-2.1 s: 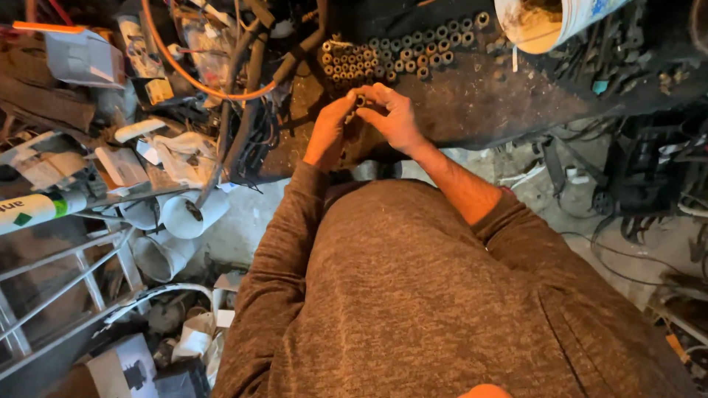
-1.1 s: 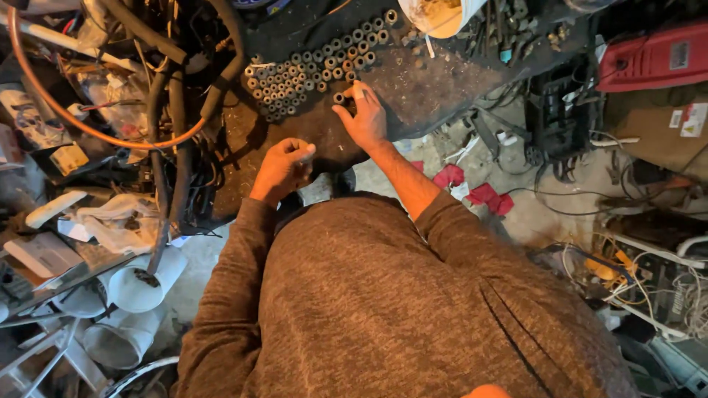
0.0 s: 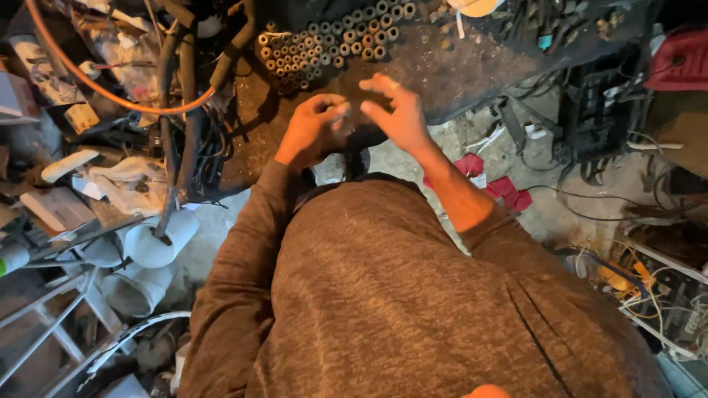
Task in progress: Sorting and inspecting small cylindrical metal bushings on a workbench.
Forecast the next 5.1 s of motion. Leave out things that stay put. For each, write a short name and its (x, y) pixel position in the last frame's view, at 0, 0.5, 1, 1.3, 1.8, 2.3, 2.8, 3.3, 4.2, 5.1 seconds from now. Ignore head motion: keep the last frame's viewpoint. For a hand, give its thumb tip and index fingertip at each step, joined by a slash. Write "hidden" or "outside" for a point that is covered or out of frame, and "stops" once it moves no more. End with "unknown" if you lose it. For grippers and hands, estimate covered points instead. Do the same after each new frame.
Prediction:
short metal bushing: hidden (360, 104) (358, 101) (364, 97) (405, 24) (394, 33) stops
left hand: (341, 108)/(343, 106) (339, 89)/(349, 97) (345, 89)/(357, 104) (345, 97)/(355, 102) (344, 113)/(346, 106) (348, 113)/(346, 110) (357, 103)/(353, 93) (356, 100)/(360, 80) (338, 127)/(342, 126) (336, 132)/(340, 132)
right hand: (367, 104)/(372, 77) (362, 114)/(360, 91) (357, 110)/(363, 90) (365, 100)/(373, 84) (401, 32)/(412, 20) (401, 33)/(407, 28) (363, 114)/(362, 92) (371, 105)/(374, 89) (352, 76)/(357, 69) (362, 67)/(367, 60)

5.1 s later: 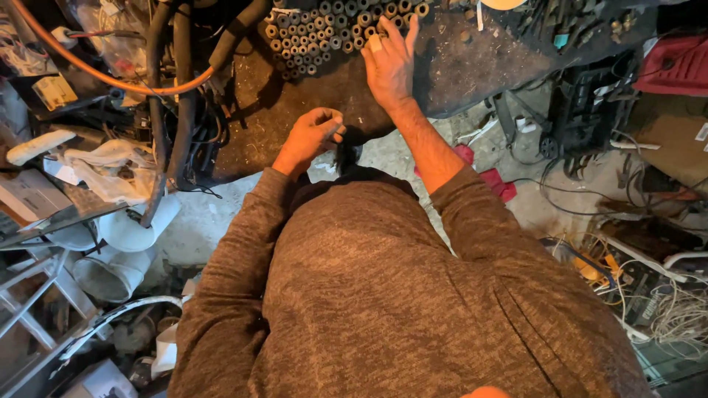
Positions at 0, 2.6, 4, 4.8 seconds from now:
left hand: (338, 118)/(341, 118) (333, 115)/(331, 107) (367, 85)/(362, 69) (352, 77)/(349, 55)
right hand: (365, 48)/(370, 41) outside (386, 110)/(393, 98) (367, 79)/(366, 66)

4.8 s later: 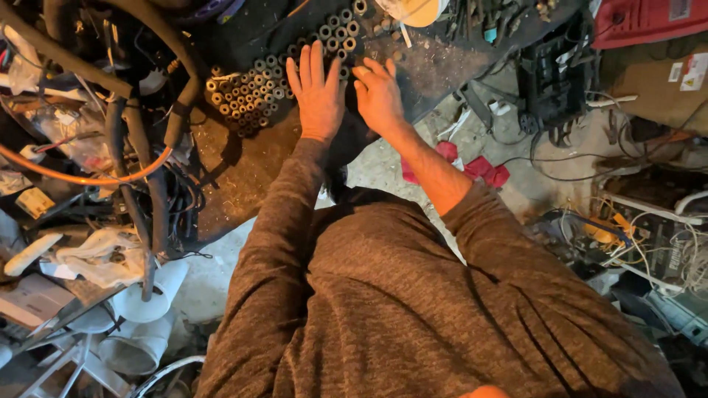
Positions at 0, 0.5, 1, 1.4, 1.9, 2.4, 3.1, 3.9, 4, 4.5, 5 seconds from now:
thick metal bushing: hidden hidden hidden (302, 101) (285, 115) (264, 60) (247, 56) hidden hidden hidden hidden
dirty brass-colored bushing: hidden hidden hidden hidden hidden hidden hidden hidden hidden (272, 49) (286, 66)
left hand: (342, 84)/(337, 61) (333, 104)/(326, 91) (319, 89)/(313, 80) (305, 112)/(301, 94) (293, 183)/(291, 149) (277, 161)/(268, 154) (276, 169)/(262, 165) outside (292, 3)/outside (277, 61)/(273, 50) (275, 72)/(286, 74)

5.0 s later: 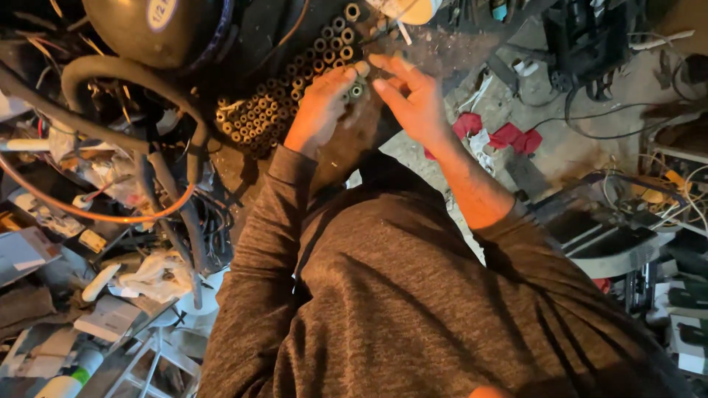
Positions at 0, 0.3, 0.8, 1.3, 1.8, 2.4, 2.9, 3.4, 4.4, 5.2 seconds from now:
dirty brass-colored bushing: (362, 69) (373, 73) (382, 94) (387, 88) (393, 80) (386, 74) (386, 87) (391, 81) hidden hidden
dirty gray metal bushing: (356, 91) (362, 107) (369, 117) (378, 128) (381, 128) hidden hidden (370, 112) hidden (360, 128)
left hand: (349, 73)/(360, 77) (364, 80)/(368, 94) (383, 102)/(374, 89) (379, 82)/(388, 116) (387, 85)/(383, 112) (391, 86)/(384, 88) (393, 94)/(381, 96) (380, 66)/(377, 102) (393, 115)/(380, 105) (359, 82)/(356, 113)
right hand: (381, 81)/(381, 62) (375, 84)/(377, 68) (389, 58)/(381, 65) (389, 77)/(396, 65) (410, 78)/(406, 72) (398, 74)/(391, 78) (402, 69)/(392, 70) (399, 79)/(406, 68) (388, 134)/(385, 110) (375, 90)/(375, 88)

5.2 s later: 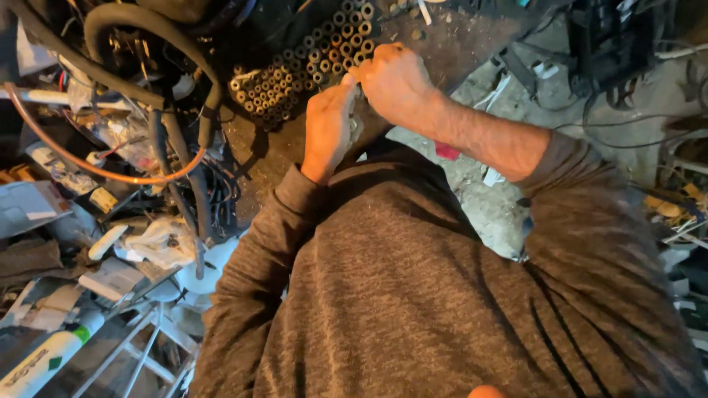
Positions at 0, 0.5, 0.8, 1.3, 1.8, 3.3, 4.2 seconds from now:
dirty brass-colored bushing: hidden hidden (349, 58) (363, 84) (370, 100) hidden (458, 86)
left hand: (349, 79)/(348, 110) (363, 98)/(353, 98) (340, 77)/(345, 104) (363, 90)/(357, 113) (375, 106)/(361, 92) (352, 94)/(339, 95) (355, 120)/(360, 127)
right hand: (368, 86)/(368, 84) (353, 96)/(364, 94) (360, 82)/(356, 68) (368, 77)/(363, 79) (378, 84)/(370, 82) (362, 63)/(367, 69) (449, 95)/(463, 74)

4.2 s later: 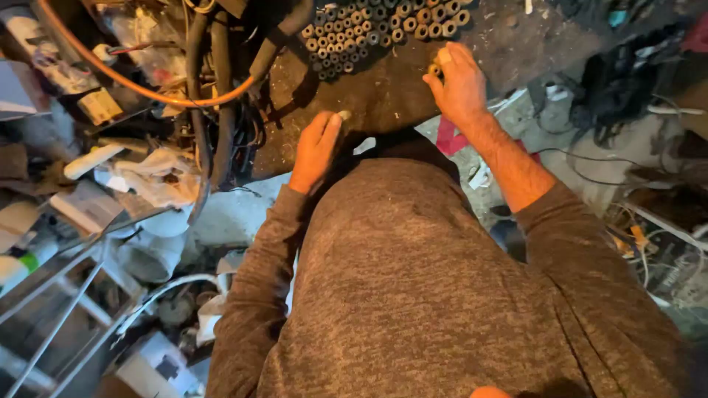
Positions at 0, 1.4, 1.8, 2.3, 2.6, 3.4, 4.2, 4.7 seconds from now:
dirty gray metal bushing: (344, 115) (354, 109) (409, 94) (424, 90) (438, 85) (454, 101) (440, 89) (434, 84)
left hand: (338, 119)/(343, 124) (349, 111)/(349, 116) (415, 111)/(410, 79) (429, 90)/(424, 106) (422, 81)/(445, 112) (471, 113)/(455, 83) (457, 146)/(448, 125) (419, 85)/(415, 85)
right hand: (427, 79)/(438, 57) (389, 9)/(394, 7) (415, 55)/(410, 73) (441, 54)/(431, 58) (459, 116)/(478, 70) (475, 116)/(480, 75) (472, 114)/(465, 108) (438, 98)/(441, 77)

